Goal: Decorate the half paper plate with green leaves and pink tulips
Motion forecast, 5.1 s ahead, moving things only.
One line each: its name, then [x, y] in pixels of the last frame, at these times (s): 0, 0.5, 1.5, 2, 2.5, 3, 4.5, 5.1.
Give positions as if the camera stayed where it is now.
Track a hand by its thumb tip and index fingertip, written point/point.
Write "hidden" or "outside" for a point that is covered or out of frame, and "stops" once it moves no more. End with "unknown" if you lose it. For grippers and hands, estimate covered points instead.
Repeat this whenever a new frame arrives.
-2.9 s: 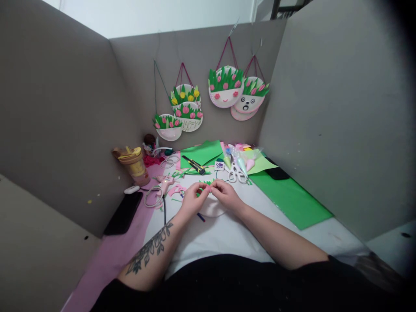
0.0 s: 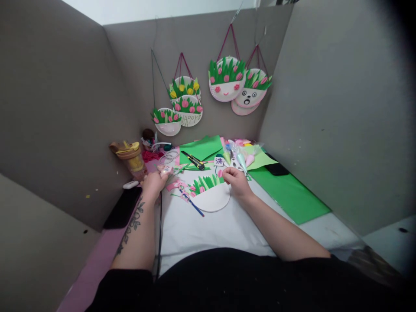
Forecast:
small pink paper tulip: [220, 173] [221, 174] [233, 175] [239, 182] [239, 184] [240, 183] [217, 175] [208, 178]
pink hot glue gun: [164, 172] [156, 161] [200, 179] [209, 191] [210, 192] [209, 192] [164, 178] [162, 180]
left hand: [170, 172]/[162, 175] [157, 164]/[161, 165] [192, 192]/[208, 188] [197, 202]/[214, 200] [198, 203]/[215, 201] [198, 204]/[215, 202] [168, 178]/[163, 176] [194, 191]/[188, 191]
right hand: [222, 174]/[224, 177] [223, 174]/[224, 177] [232, 176]/[231, 180] [237, 186]/[234, 186] [237, 188]/[234, 187] [237, 186]/[235, 186] [218, 176]/[219, 178] [208, 176]/[209, 177]

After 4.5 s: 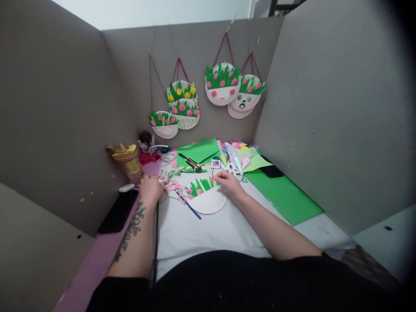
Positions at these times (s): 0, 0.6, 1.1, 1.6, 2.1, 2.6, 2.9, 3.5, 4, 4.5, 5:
small pink paper tulip: [213, 178] [196, 182] [195, 183] [195, 184] [196, 184] [195, 185] [196, 185] [195, 185] [201, 149] stops
left hand: [165, 181]/[159, 179] [190, 193]/[184, 194] [191, 205]/[188, 201] [191, 206]/[188, 202] [191, 206]/[188, 202] [191, 206]/[188, 202] [191, 205]/[188, 202] [191, 206]/[188, 202] [190, 205]/[188, 202] [190, 205]/[187, 202] [188, 205]/[184, 202]
right hand: [214, 178]/[215, 180] [205, 178]/[205, 179] [205, 180]/[205, 180] [205, 182]/[205, 181] [204, 182]/[204, 182] [203, 182]/[205, 183] [204, 182]/[203, 179] [206, 184]/[201, 184] [209, 178]/[205, 179] [207, 181]/[200, 181] [221, 182]/[221, 180]

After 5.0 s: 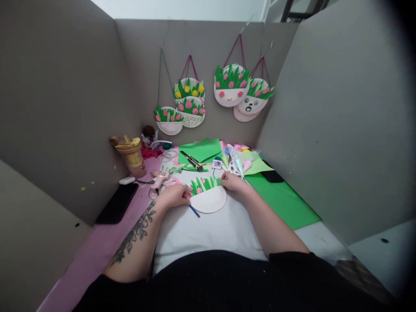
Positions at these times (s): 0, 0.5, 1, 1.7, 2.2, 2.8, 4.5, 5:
half paper plate with green leaves: [207, 192] [210, 165] [205, 166] [205, 162] [213, 170] [211, 176] stops
green paper sheet: [202, 149] [202, 149] [202, 149] [202, 149] [202, 149] [202, 149] [191, 149] [192, 138]
left hand: [188, 203]/[184, 199] [188, 184]/[183, 188] [186, 177]/[185, 175] [183, 175]/[185, 180] [158, 180]/[155, 183] [165, 187]/[157, 181] [161, 177]/[160, 179] [161, 177]/[164, 177]
right hand: [222, 182]/[222, 180] [227, 166]/[233, 160] [223, 166]/[229, 159] [221, 166]/[225, 169] [228, 172]/[232, 172] [226, 174]/[229, 174] [201, 140]/[200, 145] [206, 137]/[205, 139]

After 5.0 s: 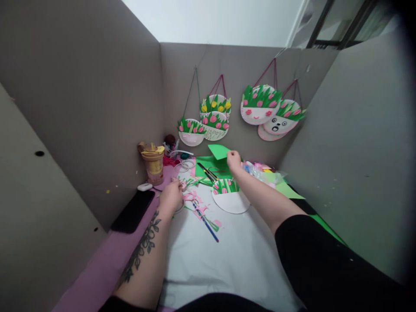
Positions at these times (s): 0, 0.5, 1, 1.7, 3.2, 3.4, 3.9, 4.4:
pink paper sheet: hidden hidden [243, 159] [261, 157] hidden [182, 162] stops
blue pencil: [207, 224] [207, 224] [207, 224] [207, 224] [205, 212] [216, 210] [256, 203] [240, 211]
green paper sheet: [218, 152] [222, 158] [224, 163] stops
left hand: [180, 188]/[182, 188] [191, 189]/[191, 191] [190, 188]/[191, 190] [214, 194]/[211, 189] unknown

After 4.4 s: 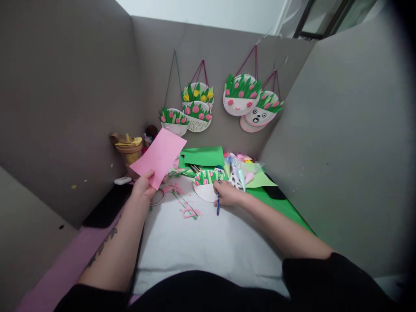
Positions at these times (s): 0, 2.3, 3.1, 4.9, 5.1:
half paper plate with green leaves: [209, 185] [200, 160] stops
pink paper sheet: [159, 157] [168, 155] [172, 158] [197, 182] [205, 190]
blue pencil: [218, 199] [206, 199] [218, 207] [242, 190] [231, 192]
pink and green paper scraps: [184, 203] [183, 177] [185, 177] hidden hidden
left hand: [154, 170]/[153, 165] [161, 170]/[159, 164] [164, 172]/[165, 165] [185, 189]/[185, 179] [188, 189]/[188, 182]
right hand: [214, 200]/[215, 191] [199, 204]/[192, 191] [213, 195]/[209, 190] [231, 185]/[233, 189] [225, 188]/[232, 186]

